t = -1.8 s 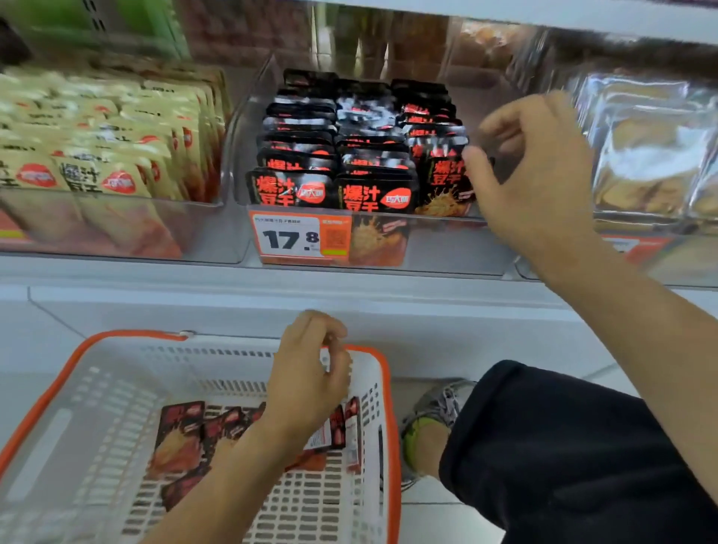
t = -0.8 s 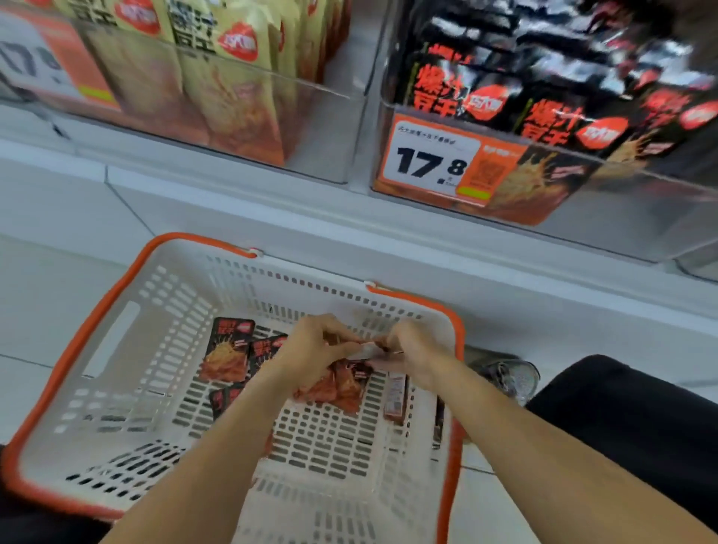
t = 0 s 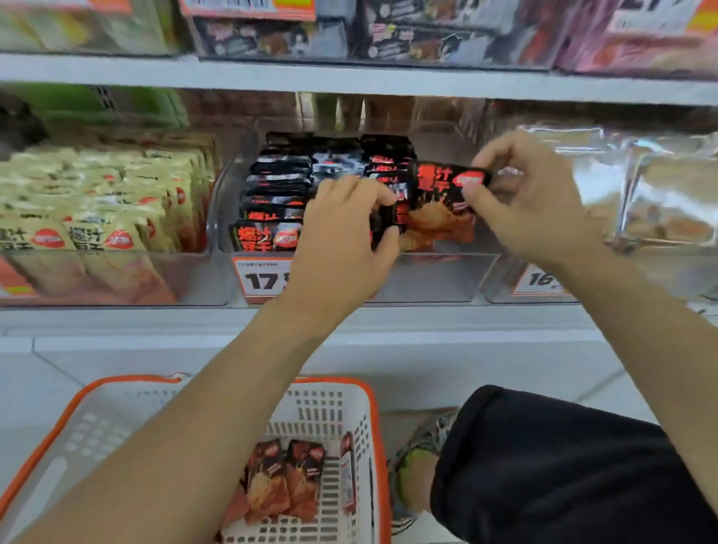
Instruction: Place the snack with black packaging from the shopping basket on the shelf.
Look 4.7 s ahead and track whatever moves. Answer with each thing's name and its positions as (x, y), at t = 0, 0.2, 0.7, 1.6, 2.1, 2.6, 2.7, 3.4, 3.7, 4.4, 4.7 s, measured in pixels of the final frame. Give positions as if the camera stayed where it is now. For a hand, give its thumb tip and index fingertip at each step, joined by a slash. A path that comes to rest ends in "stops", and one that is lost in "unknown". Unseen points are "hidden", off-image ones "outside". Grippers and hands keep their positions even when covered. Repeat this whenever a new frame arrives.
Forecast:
black snack packet: (442, 206) (419, 221) (410, 224) hidden hidden hidden hidden hidden hidden hidden hidden
black snack packet: (303, 478) (303, 478) (303, 478) (297, 488) (398, 241) (421, 221) (422, 222) (419, 225) (413, 237) (403, 254) (403, 254)
left hand: (391, 227)/(387, 204) (400, 240)/(392, 213) (336, 306)/(345, 301) (273, 482)/(264, 461) (339, 300)/(342, 291) (404, 233)/(395, 196) (405, 240)/(395, 202) (401, 233)/(400, 206) (395, 205)/(389, 170) (345, 244)/(350, 244) (274, 449)/(272, 429)
right hand: (466, 181)/(477, 166) (440, 217)/(438, 214) (432, 232)/(427, 226) (307, 477)/(306, 459) (425, 233)/(422, 217) (435, 205)/(438, 220) (433, 214)/(430, 223) (422, 238)/(430, 201) (411, 234)/(440, 167) (414, 178)/(423, 138) (316, 434)/(307, 416)

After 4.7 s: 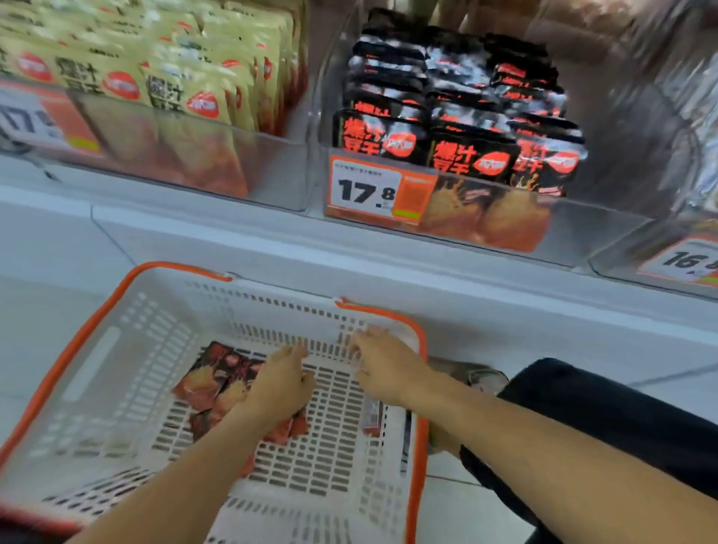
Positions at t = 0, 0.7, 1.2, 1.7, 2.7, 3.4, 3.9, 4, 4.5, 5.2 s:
black snack packet: (372, 415) (329, 409) (380, 370) (608, 120) hidden hidden (545, 220) (545, 220) hidden hidden
black snack packet: (289, 424) (289, 424) (289, 424) (289, 424) (279, 409) (510, 199) (620, 116) (569, 164) (561, 205) (561, 205)
black snack packet: hidden hidden hidden hidden hidden (305, 443) (305, 443) (305, 443) (305, 443) (283, 435)
left hand: (310, 369)/(308, 350) (314, 403)/(313, 400) (366, 347)/(380, 322) (443, 220)/(450, 168) (260, 426)/(264, 407) (435, 234)/(433, 206) (459, 218)/(473, 145) (457, 215)/(474, 146) (388, 249)/(403, 240) (257, 431)/(248, 405)
right hand: (358, 366)/(350, 347) (325, 410)/(340, 406) (381, 356)/(380, 329) (589, 146)/(660, 69) (275, 406)/(298, 371) (531, 188)/(535, 144) (666, 102)/(675, 54) (580, 158)/(572, 122) (501, 220)/(497, 196) (296, 425)/(296, 397)

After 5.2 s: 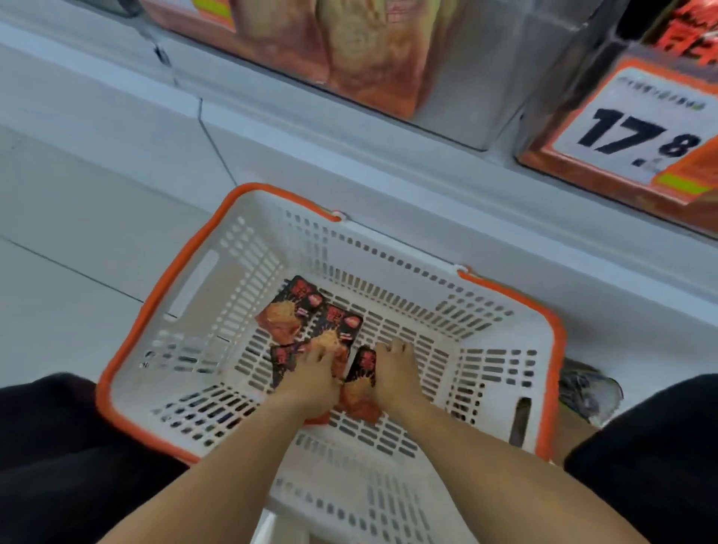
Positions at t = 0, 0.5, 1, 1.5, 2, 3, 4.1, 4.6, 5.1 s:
black snack packet: (360, 385) (678, 336) outside outside outside stops
black snack packet: (333, 334) (333, 334) (333, 334) (333, 334) (333, 334) (353, 363) outside outside outside
left hand: (337, 377)/(330, 346) (641, 330)/(617, 310) outside outside (627, 229)/(652, 215) (327, 372)/(321, 355) outside outside outside
right hand: (375, 379)/(378, 350) (664, 300)/(658, 267) outside outside outside (374, 356)/(370, 323) unknown

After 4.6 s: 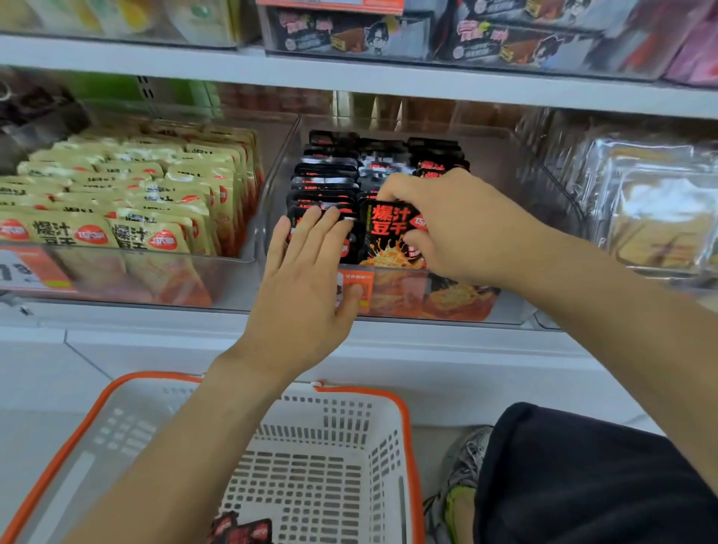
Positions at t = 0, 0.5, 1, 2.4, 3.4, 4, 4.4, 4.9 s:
black snack packet: (395, 238) (397, 245) (404, 247) hidden (370, 291) stops
black snack packet: (243, 532) (243, 532) (243, 532) outside (312, 203) (314, 237) (317, 238) (309, 239)
left hand: (356, 283)/(344, 222) (378, 261)/(361, 212) (381, 238)/(369, 230) outside (284, 259)/(269, 206) (289, 212)/(284, 208) (295, 227)/(284, 222) (294, 228)/(287, 219)
right hand: (405, 233)/(380, 201) (381, 225)/(387, 226) (400, 243)/(403, 223) outside/(252, 513) (319, 201)/(324, 179) (311, 226)/(322, 216) (307, 253)/(316, 224) (303, 257)/(306, 221)

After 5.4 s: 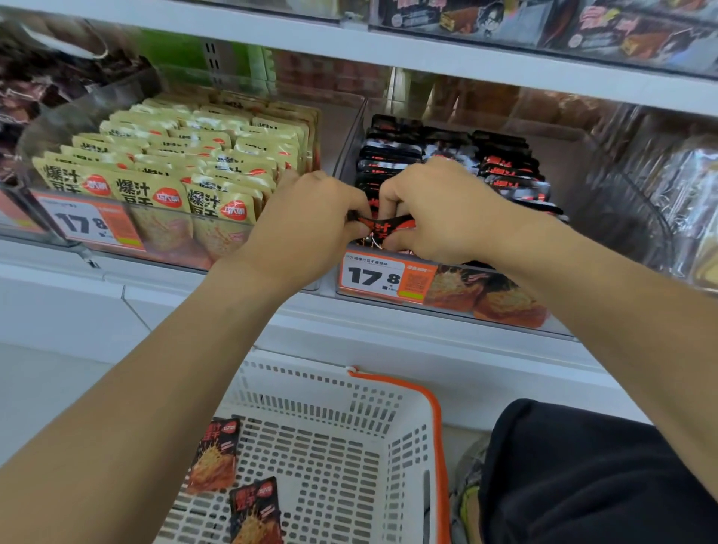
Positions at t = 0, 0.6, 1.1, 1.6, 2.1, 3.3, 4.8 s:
black snack packet: (256, 515) (256, 515) (256, 515) (270, 505) (515, 298) (545, 303) (545, 303)
black snack packet: (214, 455) (214, 455) (214, 455) (214, 455) hidden hidden (565, 254)
left hand: (369, 217)/(371, 207) (368, 218)/(371, 203) (229, 496)/(224, 493) (262, 495)/(259, 502) (433, 277)/(437, 272) (282, 352)/(288, 346) (465, 261)/(470, 238)
right hand: (377, 243)/(378, 219) (397, 210)/(392, 198) (276, 478)/(281, 451) (259, 516)/(275, 461) (503, 296)/(514, 276) (360, 368)/(346, 363) (587, 256)/(574, 236)

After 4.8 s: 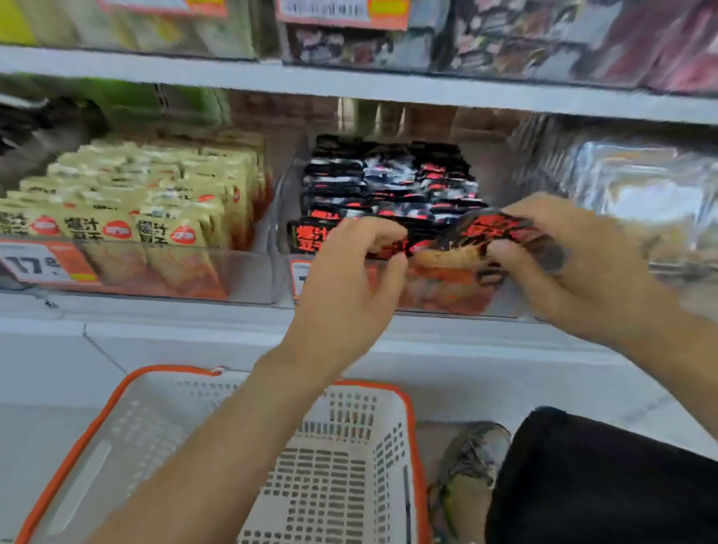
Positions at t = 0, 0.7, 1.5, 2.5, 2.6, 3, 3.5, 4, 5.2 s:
black snack packet: (477, 241) (485, 253) (483, 262) (467, 274) stops
left hand: (396, 257)/(400, 236) (448, 254)/(435, 223) (460, 245)/(441, 222) (419, 208)/(400, 183) (424, 200)/(404, 170) (414, 198)/(389, 171) (413, 197)/(391, 170) (414, 199)/(388, 170) (120, 180)/(127, 173)
right hand: (494, 240)/(485, 225) (482, 238)/(474, 228) (474, 261)/(463, 200) (437, 207)/(456, 184) (437, 192)/(463, 166) (419, 180)/(435, 165) (420, 147)/(436, 138) (439, 156)/(453, 146) (162, 179)/(229, 157)

